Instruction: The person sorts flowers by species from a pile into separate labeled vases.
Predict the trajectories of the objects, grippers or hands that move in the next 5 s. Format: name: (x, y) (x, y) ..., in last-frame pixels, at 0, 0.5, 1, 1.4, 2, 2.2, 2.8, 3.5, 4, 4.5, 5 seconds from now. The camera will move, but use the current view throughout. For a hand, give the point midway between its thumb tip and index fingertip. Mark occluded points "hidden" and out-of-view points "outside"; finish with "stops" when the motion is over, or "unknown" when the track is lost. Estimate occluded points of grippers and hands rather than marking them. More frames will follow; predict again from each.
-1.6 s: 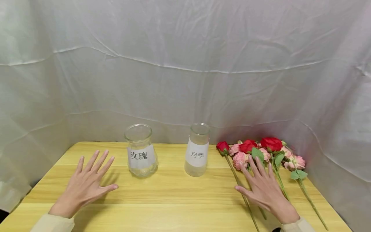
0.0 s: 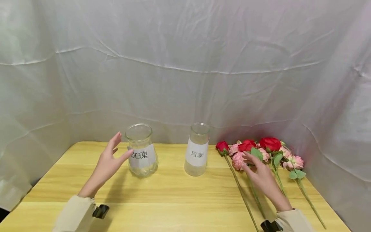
small red rose with bare stem: (237, 180) (237, 180) (237, 180) (235, 179) (232, 179) (231, 177) (232, 168) (234, 149) (235, 140) (229, 132) (220, 125)
left hand: (126, 141) (132, 134) stops
right hand: (243, 158) (240, 168) (238, 172) (237, 176) (233, 179) (231, 177) (232, 169) (234, 149) (233, 142) (228, 133) (220, 126)

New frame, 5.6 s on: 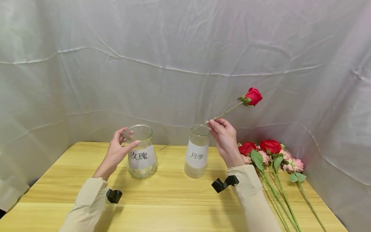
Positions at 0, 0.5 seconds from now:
small red rose with bare stem: (212, 121) (202, 112)
right hand: (214, 120) (205, 111)

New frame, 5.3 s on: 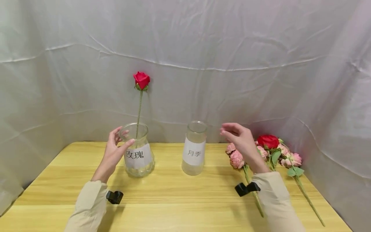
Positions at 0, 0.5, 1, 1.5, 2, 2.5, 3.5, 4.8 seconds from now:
large red rose with leafy stem: hidden (261, 170) (261, 170) (261, 170) (261, 170) (261, 171) (264, 162) (249, 142)

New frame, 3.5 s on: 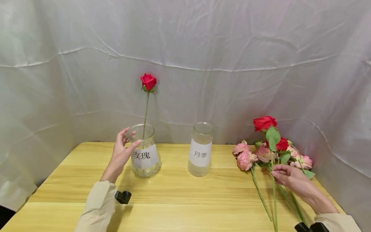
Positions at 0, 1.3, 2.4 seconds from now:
large red rose with leafy stem: (272, 164) (256, 144) (236, 109)
right hand: (271, 173) (251, 147) (229, 115)

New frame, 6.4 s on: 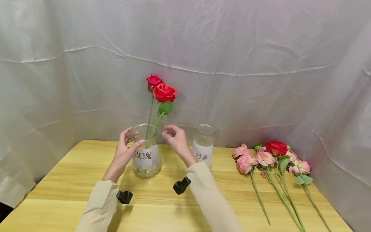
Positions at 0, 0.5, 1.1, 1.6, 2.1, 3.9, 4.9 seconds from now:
large red rose with leafy stem: (285, 182) (285, 182) (285, 182) (285, 182) (285, 182) hidden (266, 158)
right hand: (164, 132) (176, 148) (212, 159) (256, 170) (287, 179) unknown

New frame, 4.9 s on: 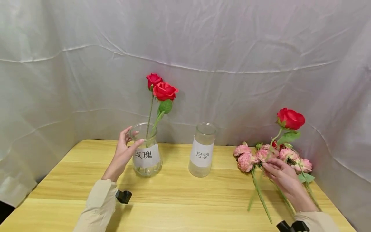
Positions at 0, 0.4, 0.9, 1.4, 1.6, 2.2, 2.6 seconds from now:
large red rose with leafy stem: (268, 157) (259, 146) (253, 138) (242, 124) (235, 119) (218, 107) (205, 103)
right hand: (266, 162) (254, 153) (245, 144) (235, 129) (230, 125) (213, 112) (201, 109)

